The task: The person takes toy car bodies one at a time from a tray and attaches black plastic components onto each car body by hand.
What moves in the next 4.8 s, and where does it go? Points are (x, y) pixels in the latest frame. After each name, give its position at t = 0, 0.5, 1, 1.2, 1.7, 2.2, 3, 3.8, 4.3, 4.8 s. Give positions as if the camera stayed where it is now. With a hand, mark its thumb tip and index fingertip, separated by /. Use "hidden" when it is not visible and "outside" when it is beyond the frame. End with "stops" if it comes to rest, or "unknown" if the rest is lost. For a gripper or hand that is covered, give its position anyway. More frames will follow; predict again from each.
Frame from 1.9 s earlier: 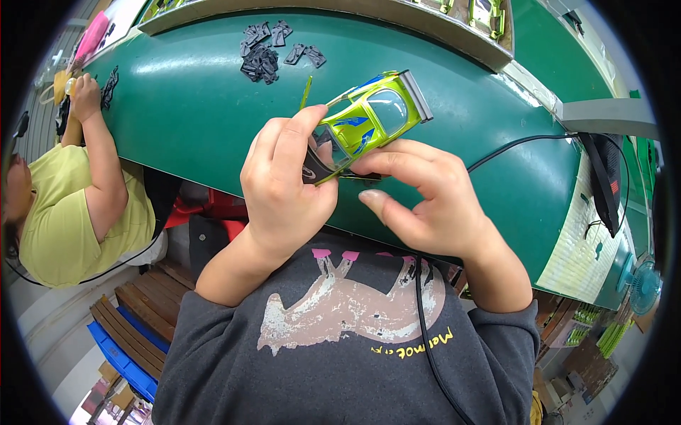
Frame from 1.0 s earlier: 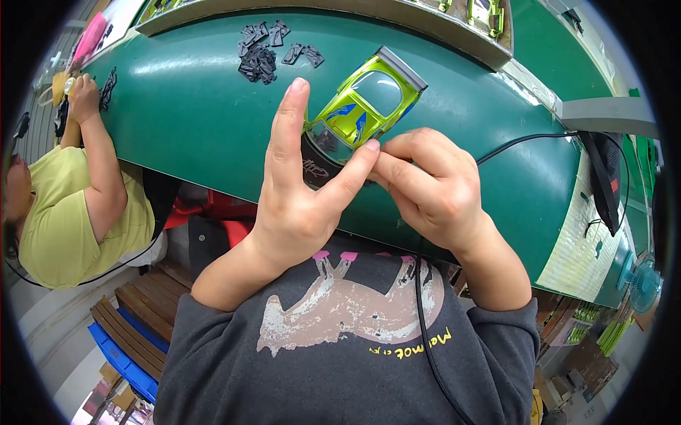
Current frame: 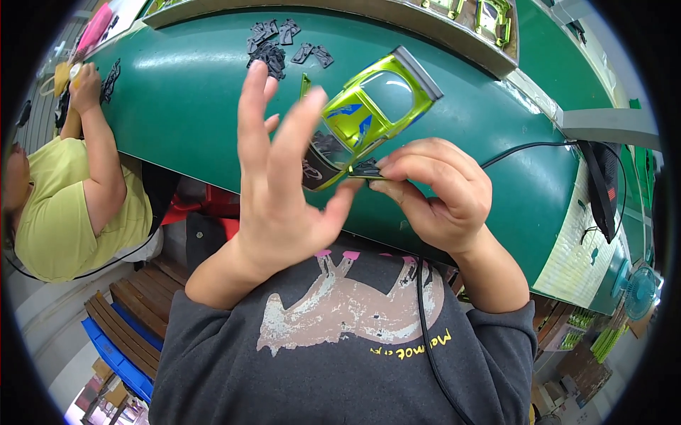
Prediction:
lime green toy car body: (364, 117) (362, 125) (222, 105) (234, 109) (360, 216) (391, 229) (390, 245) (387, 257) (382, 258) (345, 131)
black plastic door panel: (367, 175) (355, 175) (241, 152) (251, 160) (327, 258) (358, 263) (355, 279) (349, 292) (341, 295) (286, 127)
black plastic door panel: (322, 56) (322, 56) (322, 56) (333, 54) (408, 132) (388, 187) (386, 196) (384, 196) (374, 198) (367, 185)
left hand: (337, 168)/(334, 110) (333, 157)/(325, 112) (215, 134)/(185, 112) (229, 138)/(199, 115) (324, 200)/(337, 147) (353, 216)/(394, 150) (358, 235)/(397, 167) (351, 246)/(369, 213) (333, 251)/(361, 216) (315, 159)/(352, 159)
right hand: (374, 182)/(387, 170) (359, 184)/(360, 171) (324, 79)/(331, 61) (333, 67)/(339, 56) (417, 138)/(409, 122) (400, 191)/(403, 179) (397, 202)/(415, 194) (391, 201)/(391, 186) (381, 205)/(377, 189) (382, 184)/(374, 168)

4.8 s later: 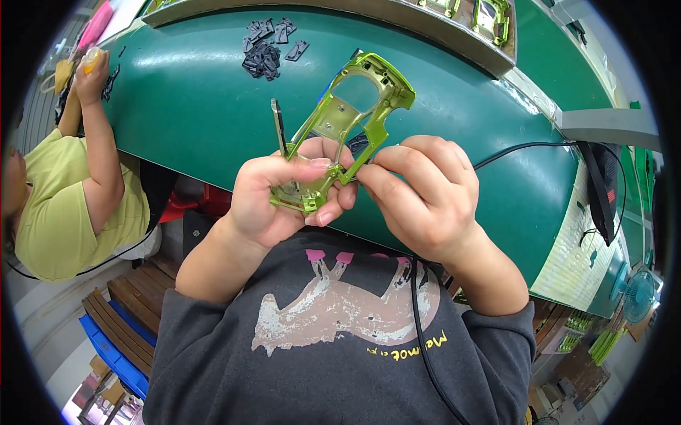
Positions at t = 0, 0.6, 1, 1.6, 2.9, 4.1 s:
lime green toy car body: (338, 130) (333, 126) (373, 240) (365, 256) outside outside
black plastic door panel: (279, 125) (273, 124) (333, 277) (323, 284) hidden hidden
black plastic door panel: (359, 184) (351, 170) (368, 182) hidden hidden hidden
left hand: (308, 157)/(345, 158) (308, 158)/(340, 153) (334, 230)/(353, 174) (315, 240)/(370, 176) outside outside
right hand: (375, 183)/(367, 167) (378, 168)/(373, 149) (382, 189)/(377, 165) (372, 199)/(373, 186) (363, 141)/(381, 96) (371, 132)/(383, 96)

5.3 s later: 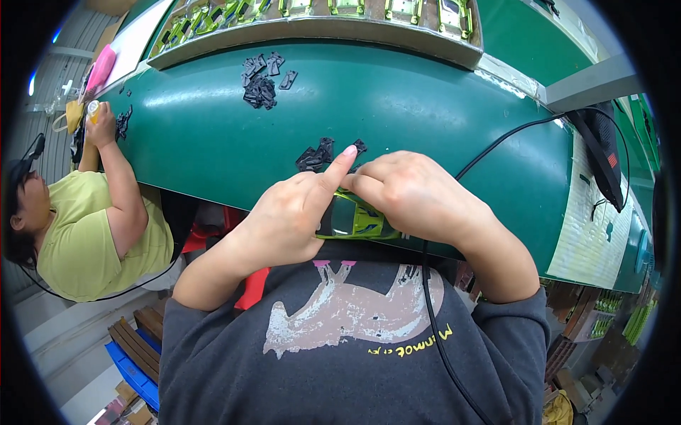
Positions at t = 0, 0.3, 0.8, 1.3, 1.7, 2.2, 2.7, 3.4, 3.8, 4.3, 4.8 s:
lime green toy car body: (360, 218) (354, 187) (314, 120) (257, 122) (259, 127) (339, 125) (336, 129) (345, 132) (342, 133) (344, 137) (341, 139)
black plastic door panel: hidden hidden hidden (312, 161) (337, 128) (340, 170) (333, 173) (339, 174) (339, 175) (341, 178) (337, 182)
left hand: (319, 218)/(354, 145) (315, 206)/(335, 161) (276, 149)/(276, 114) (246, 154)/(222, 126) (248, 158)/(226, 131) (307, 149)/(301, 117) (302, 154)/(296, 120) (309, 154)/(307, 120) (305, 157)/(304, 121) (313, 159)/(312, 123) (308, 164)/(308, 127)
right hand: (371, 201)/(361, 189) (374, 169)/(381, 156) (349, 199)/(333, 174) (325, 171)/(312, 156) (341, 128)/(341, 124) (348, 162)/(345, 160) (342, 181)/(334, 167) (349, 176)/(339, 164) (352, 178)/(345, 166) (352, 180)/(343, 170) (348, 187)/(337, 175)

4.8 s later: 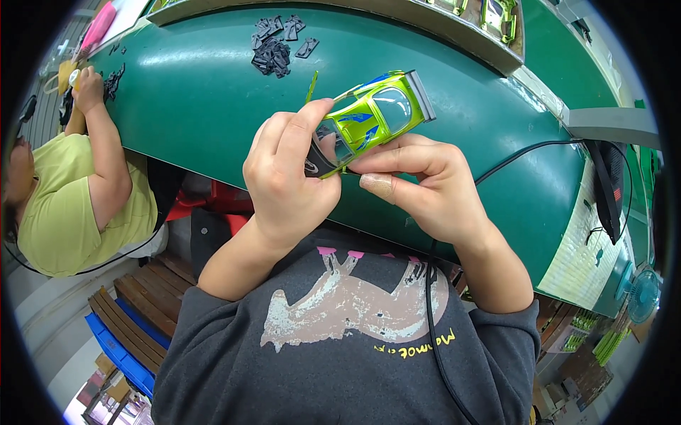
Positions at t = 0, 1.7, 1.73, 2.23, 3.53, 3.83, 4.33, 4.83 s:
lime green toy car body: (364, 123) (378, 120) (378, 120) (370, 112) (356, 120) (345, 114) (275, 127) (252, 124)
black plastic door panel: (353, 171) (360, 176) (360, 175) (386, 170) (356, 181) (358, 168) (292, 179) (271, 175)
black plastic door panel: (306, 48) (306, 48) (306, 48) (306, 48) (306, 48) (306, 48) (306, 48) (322, 53)
left hand: (319, 145)/(329, 104) (332, 151)/(339, 98) (333, 152)/(339, 98) (347, 164)/(370, 139) (332, 173)/(321, 99) (311, 156)/(307, 98) (254, 168)/(239, 124) (249, 151)/(219, 126)
right hand: (365, 179)/(354, 163) (366, 181)/(369, 169) (366, 182)/(369, 170) (380, 167)/(382, 151) (363, 195)/(373, 177) (358, 187)/(370, 156) (349, 160)/(342, 138) (323, 62)/(332, 47)

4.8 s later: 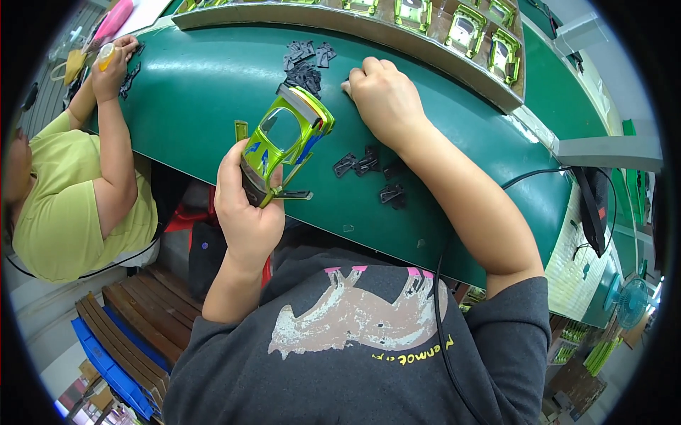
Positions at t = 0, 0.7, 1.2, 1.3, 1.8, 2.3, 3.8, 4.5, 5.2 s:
lime green toy car body: (281, 143) (406, 234) (410, 238) (409, 239) (416, 253) (412, 257) (371, 155) (411, 252) (398, 238)
black plastic door panel: (296, 194) (375, 266) (379, 270) (379, 270) (385, 281) (377, 282) (328, 139) (374, 278) (369, 269)
black plastic door panel: (347, 83) (427, 187) (413, 194) (412, 194) (425, 201) (419, 201) hidden (411, 195) (399, 188)
left hand: (276, 169)/(249, 141) (371, 225)/(391, 167) (376, 229)/(398, 168) (377, 232)/(401, 170) (388, 244)/(413, 186) (375, 242)/(395, 216) (348, 163)/(375, 177) (367, 230)/(393, 212) (366, 226)/(387, 171)
right hand: (344, 91)/(353, 77) (429, 192)/(434, 178) (417, 201)/(423, 189) (416, 202)/(422, 190) (412, 213)/(415, 198) (413, 207)/(413, 195) (395, 195)/(391, 184) (411, 204)/(409, 187) (422, 246)/(407, 169)

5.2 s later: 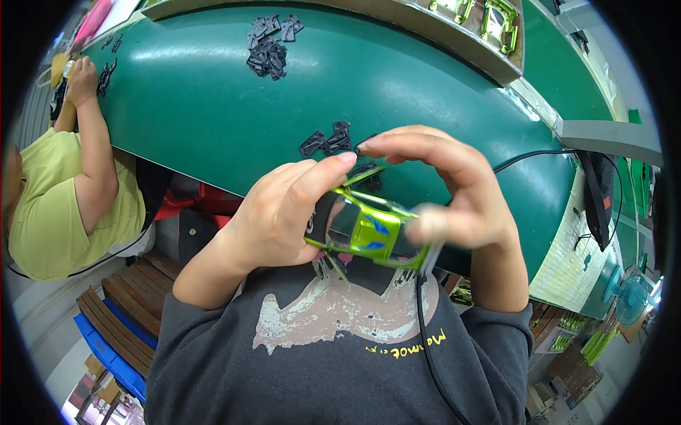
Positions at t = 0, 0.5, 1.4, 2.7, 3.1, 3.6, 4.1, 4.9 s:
lime green toy car body: (370, 232) (377, 184) outside hidden hidden hidden hidden hidden
lime green toy car body: hidden hidden hidden (372, 86) (358, 206) (366, 218) (376, 208) (249, 98)
left hand: (339, 216)/(352, 157) (329, 197)/(361, 140) outside (346, 112)/(320, 82) (309, 186)/(369, 148) (317, 203)/(382, 143) (320, 204)/(382, 147) (239, 135)/(206, 94)
right hand: (395, 244)/(378, 153) (384, 209)/(375, 146) (390, 134)/(399, 100) (376, 155)/(390, 102) (376, 214)/(355, 177) (386, 204)/(383, 196) (402, 173)/(398, 158) (363, 166)/(350, 143)

